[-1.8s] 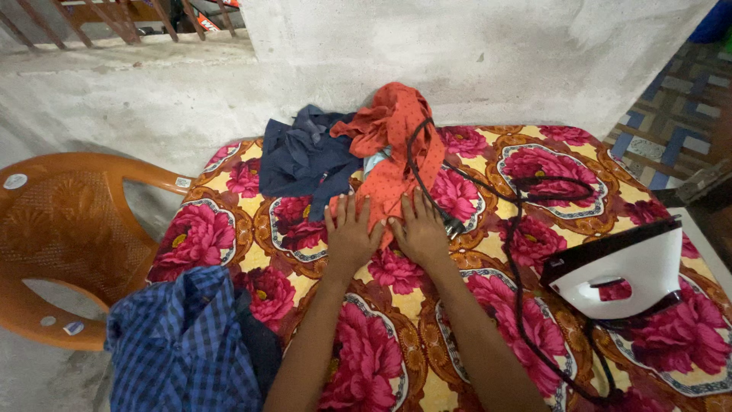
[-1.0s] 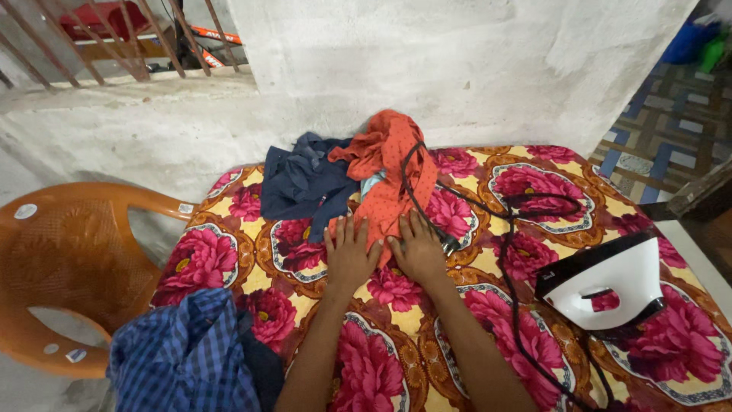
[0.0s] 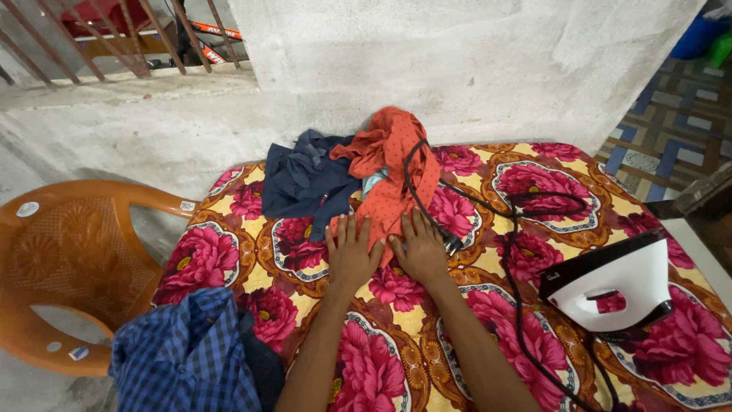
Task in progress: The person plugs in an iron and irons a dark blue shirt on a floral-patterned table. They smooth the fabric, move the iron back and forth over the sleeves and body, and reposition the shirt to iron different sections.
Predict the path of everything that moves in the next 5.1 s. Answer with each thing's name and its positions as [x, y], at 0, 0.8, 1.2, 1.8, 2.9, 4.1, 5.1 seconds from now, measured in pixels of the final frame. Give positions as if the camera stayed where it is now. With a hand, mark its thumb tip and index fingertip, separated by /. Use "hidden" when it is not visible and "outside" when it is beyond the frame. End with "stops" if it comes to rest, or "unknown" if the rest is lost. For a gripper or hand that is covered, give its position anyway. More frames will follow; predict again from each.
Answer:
black power cord with plug: [453, 243] [453, 243] [441, 226] [418, 229] [468, 72] outside outside
left hand: [382, 241]/[365, 216] [382, 243]/[366, 217] [415, 255]/[406, 224] [418, 248]/[411, 218] [462, 77]/[452, 61] outside [461, 4]/outside
right hand: [391, 238]/[406, 213] [397, 233]/[407, 216] [431, 219]/[444, 210] [428, 208]/[416, 202] [478, 84]/[485, 67] outside outside

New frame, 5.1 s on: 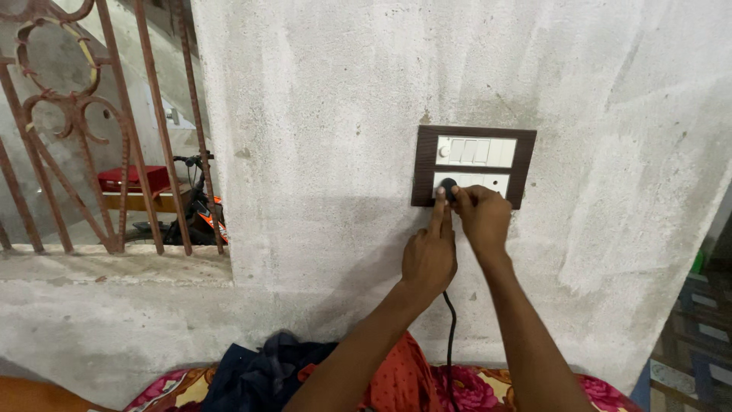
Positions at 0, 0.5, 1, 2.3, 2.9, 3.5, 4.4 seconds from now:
dark blue shirt: [265, 375] [265, 375] [265, 375] [265, 375] [280, 402] [306, 383] outside
red-orange dotted shirt: [400, 380] [400, 380] [400, 380] [400, 380] [412, 398] [400, 411] [400, 411]
black power cord with plug: [447, 189] [451, 191] [449, 195] outside stops
left hand: [443, 239]/[442, 204] [433, 240]/[445, 202] [430, 243]/[444, 198] outside outside outside outside
right hand: [455, 188]/[458, 194] [455, 188]/[457, 208] [455, 187]/[459, 209] outside outside outside outside

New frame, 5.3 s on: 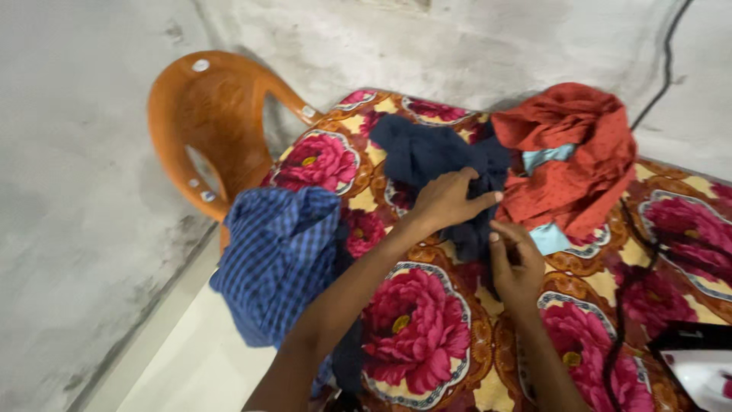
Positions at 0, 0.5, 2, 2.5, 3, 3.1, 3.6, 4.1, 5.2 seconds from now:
dark blue shirt: [440, 166] [413, 193] [416, 207] [456, 203] [455, 218] [453, 221] [438, 215] [444, 222] [414, 196]
left hand: [498, 199]/[475, 174] [381, 270]/[371, 250] [414, 280]/[422, 277] [441, 221]/[441, 224] [391, 156]/[377, 166] [400, 172]/[384, 180] [421, 252]/[409, 241] [422, 235]/[417, 228] [442, 240]/[453, 223]
right hand: [494, 236]/[494, 223] [375, 323]/[368, 302] [463, 256]/[460, 236] [587, 285]/[572, 264] [571, 307]/[570, 298] [560, 306]/[563, 295] [547, 313]/[546, 306] [579, 322]/[570, 299] [526, 340]/[526, 325]

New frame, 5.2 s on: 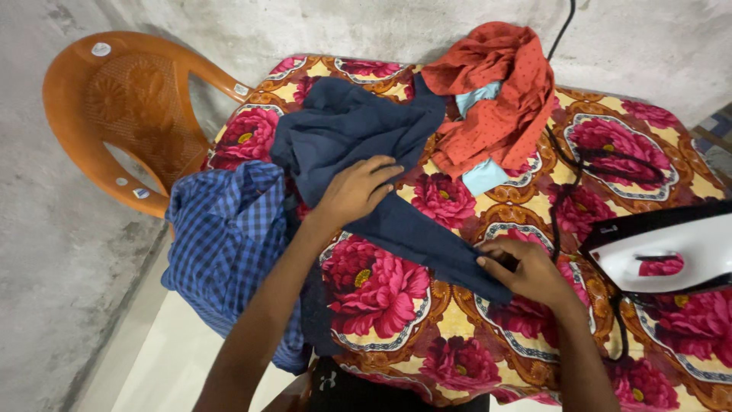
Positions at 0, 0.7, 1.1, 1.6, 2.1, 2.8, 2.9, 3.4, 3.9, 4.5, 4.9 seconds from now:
dark blue shirt: [357, 149] [369, 145] [373, 151] [381, 157] [383, 156] [377, 153] [379, 150] [384, 151] [382, 149] [377, 150] [370, 152]
left hand: [391, 186]/[398, 169] [408, 184]/[409, 161] [426, 210]/[428, 186] [430, 264]/[437, 255] [430, 263]/[433, 257] [468, 255]/[474, 234] [468, 260]/[474, 234] [479, 275]/[489, 245] [487, 274]/[495, 246] [418, 223]/[422, 208] [412, 224]/[416, 193]
right hand: [482, 264]/[480, 251] [546, 280]/[562, 266] [562, 287]/[570, 273] [597, 349]/[612, 324] [602, 364]/[608, 337] [615, 320]/[619, 307] [620, 321]/[624, 306] [627, 320]/[635, 306] [625, 323]/[628, 306] [495, 281]/[496, 263] [462, 250]/[470, 234]

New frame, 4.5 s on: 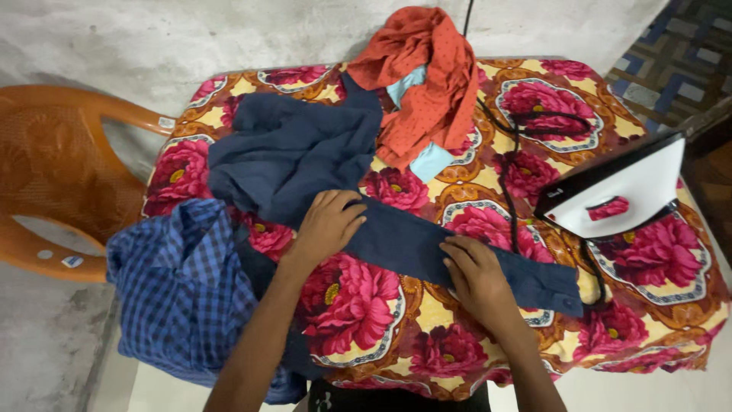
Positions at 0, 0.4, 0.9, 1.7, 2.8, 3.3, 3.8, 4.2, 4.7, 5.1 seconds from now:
dark blue shirt: [303, 160] [297, 163] [297, 158] [294, 162] [315, 168] [315, 166] [313, 161] [314, 162] [323, 159] [310, 165]
white and black iron: [615, 192] [615, 192] [615, 192] [615, 192] [615, 192] [615, 192] [615, 192] [608, 181] [591, 175] [494, 267]
left hand: [364, 223]/[365, 207] [357, 226]/[354, 194] [296, 221]/[287, 232] [284, 217]/[277, 218] [488, 263]/[488, 242] [528, 242]/[531, 228] [546, 261]/[545, 231] [548, 261]/[544, 232] [468, 256]/[460, 217] [399, 258]/[390, 206]
right hand: [447, 263]/[444, 245] [411, 239]/[416, 221] [340, 185]/[348, 178] [340, 184]/[344, 174] [526, 276]/[528, 254] [592, 305]/[586, 280] [626, 278]/[627, 264] [622, 210]/[660, 194] [623, 188]/[646, 178] [484, 268]/[506, 246]

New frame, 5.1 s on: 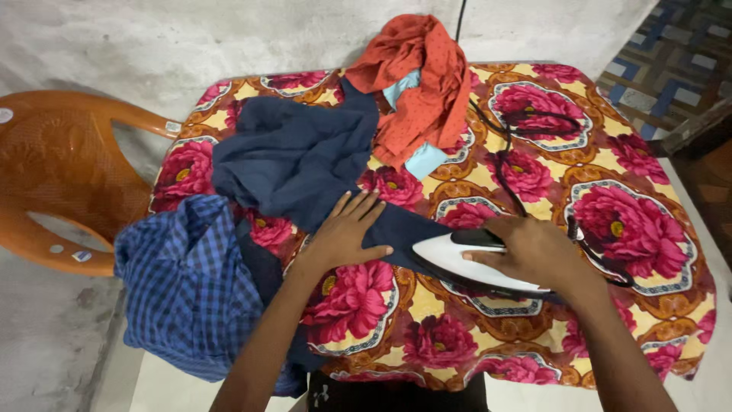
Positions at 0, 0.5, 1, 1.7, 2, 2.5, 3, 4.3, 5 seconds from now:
dark blue shirt: [303, 160] [297, 152] [293, 149] [289, 150] [289, 142] [282, 139] [284, 142] [285, 153] [290, 146]
white and black iron: [480, 261] [445, 250] [397, 228] [404, 245] [403, 241] [375, 230] [356, 236] [426, 255] [395, 238]
left hand: [388, 251]/[381, 201] [382, 254]/[370, 191] [339, 201]/[324, 176] [320, 188]/[315, 173] [324, 183]/[321, 177] [322, 179]/[320, 168] [318, 177]/[316, 165] [359, 213]/[365, 194] [338, 192]/[345, 176]
right hand: [466, 258]/[489, 238] [420, 237]/[447, 217] [358, 215]/[385, 196] [371, 242]/[395, 217] [374, 233]/[399, 212] [337, 214]/[364, 199] [323, 227]/[347, 206] [394, 223]/[429, 225] [363, 220]/[393, 210]

